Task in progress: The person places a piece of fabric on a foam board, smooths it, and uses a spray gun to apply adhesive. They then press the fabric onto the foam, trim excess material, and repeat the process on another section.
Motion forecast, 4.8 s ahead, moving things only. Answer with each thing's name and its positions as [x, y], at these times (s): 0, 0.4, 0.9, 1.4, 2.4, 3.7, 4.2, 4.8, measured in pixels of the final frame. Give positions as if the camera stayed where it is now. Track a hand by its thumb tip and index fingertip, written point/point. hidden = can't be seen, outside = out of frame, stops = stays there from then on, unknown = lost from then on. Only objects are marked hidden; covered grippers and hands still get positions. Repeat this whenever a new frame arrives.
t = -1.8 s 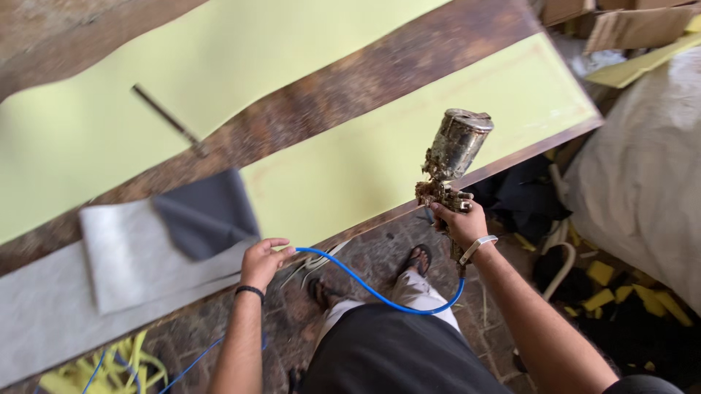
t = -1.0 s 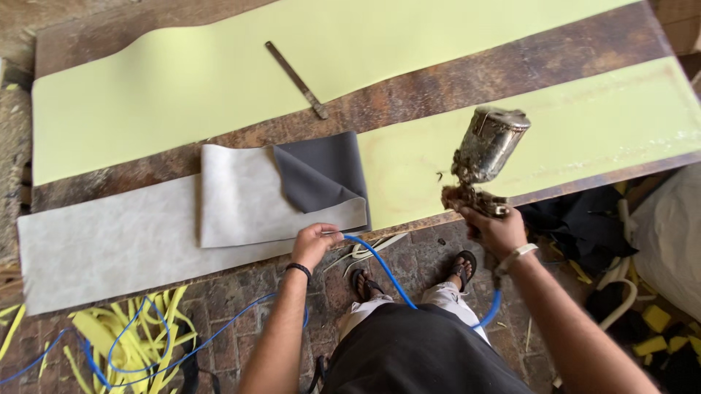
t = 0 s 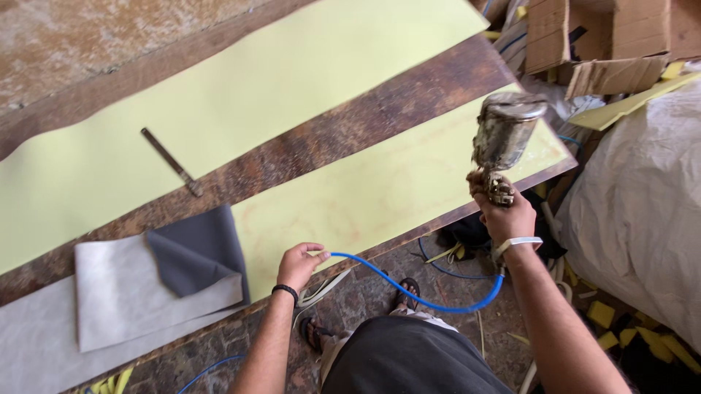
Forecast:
metal spray gun: [502, 148] [563, 131] [605, 129] [413, 181] [158, 241] outside outside outside
blue air hose: [416, 299] [451, 287] [460, 282] [377, 328] outside outside outside outside
left hand: [331, 254]/[324, 249] [365, 237]/[357, 230] [369, 253]/[362, 246] [287, 290]/[280, 284] outside outside outside [124, 335]/[111, 313]
right hand: [478, 199]/[489, 187] [526, 179]/[528, 178] [560, 177]/[574, 165] [410, 229]/[415, 227] [171, 272]/[179, 267] [64, 365]/[85, 352] [137, 352]/[152, 346] [230, 360]/[237, 350]

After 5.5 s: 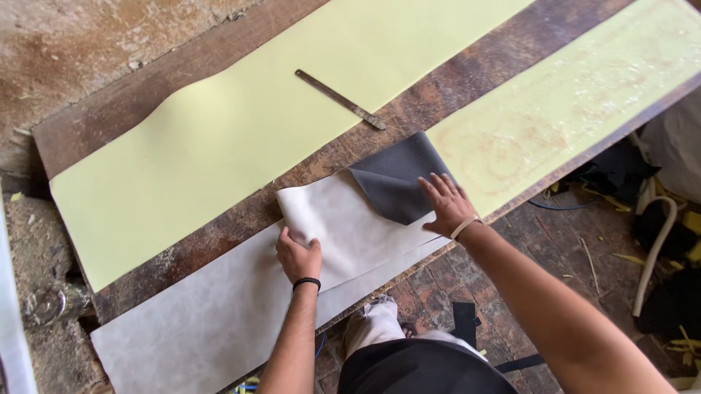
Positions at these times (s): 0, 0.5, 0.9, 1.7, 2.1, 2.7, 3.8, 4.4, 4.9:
light gray fabric strip with dark backing: [312, 252] [387, 224] [459, 173] [491, 200] [500, 171] [505, 156] [498, 199] [524, 197] [480, 225]
left hand: [314, 240]/[284, 228] [415, 209]/[405, 202] [482, 174]/[473, 161] [595, 137]/[564, 114] [598, 130]/[565, 112] [597, 109]/[565, 93] outside/[674, 73] outside [680, 74]/[649, 60]
right hand: [420, 223]/[418, 175] [420, 200]/[413, 189] [615, 67]/[615, 38] [657, 136]/[640, 107] outside outside outside outside outside/[686, 12]

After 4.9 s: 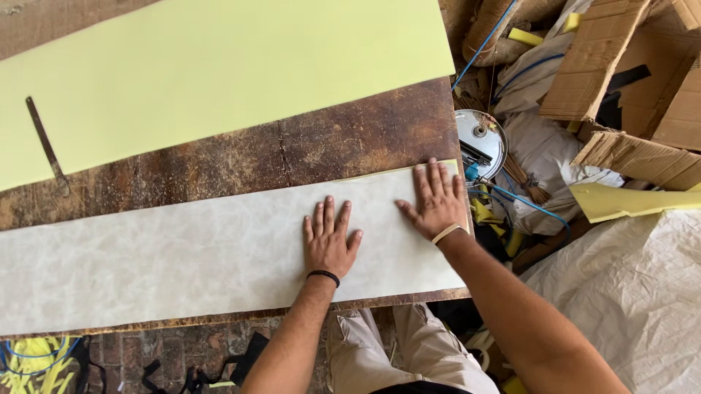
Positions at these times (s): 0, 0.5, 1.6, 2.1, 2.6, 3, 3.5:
long thin metal blade: [47, 146] [47, 146] [47, 146] [42, 138] [116, 138] [306, 169] [507, 222]
left hand: [359, 229]/[345, 199] [369, 201]/[349, 172] [244, 215]/[221, 197] [126, 179]/[119, 171] [214, 212]/[198, 211] [336, 235]/[326, 235] [456, 224]/[447, 186]
right hand: [396, 202]/[416, 163] [394, 238]/[409, 200] [318, 228]/[328, 194] [316, 224]/[323, 191] [318, 211]/[328, 178] [333, 225]/[338, 216] [484, 262]/[494, 242]

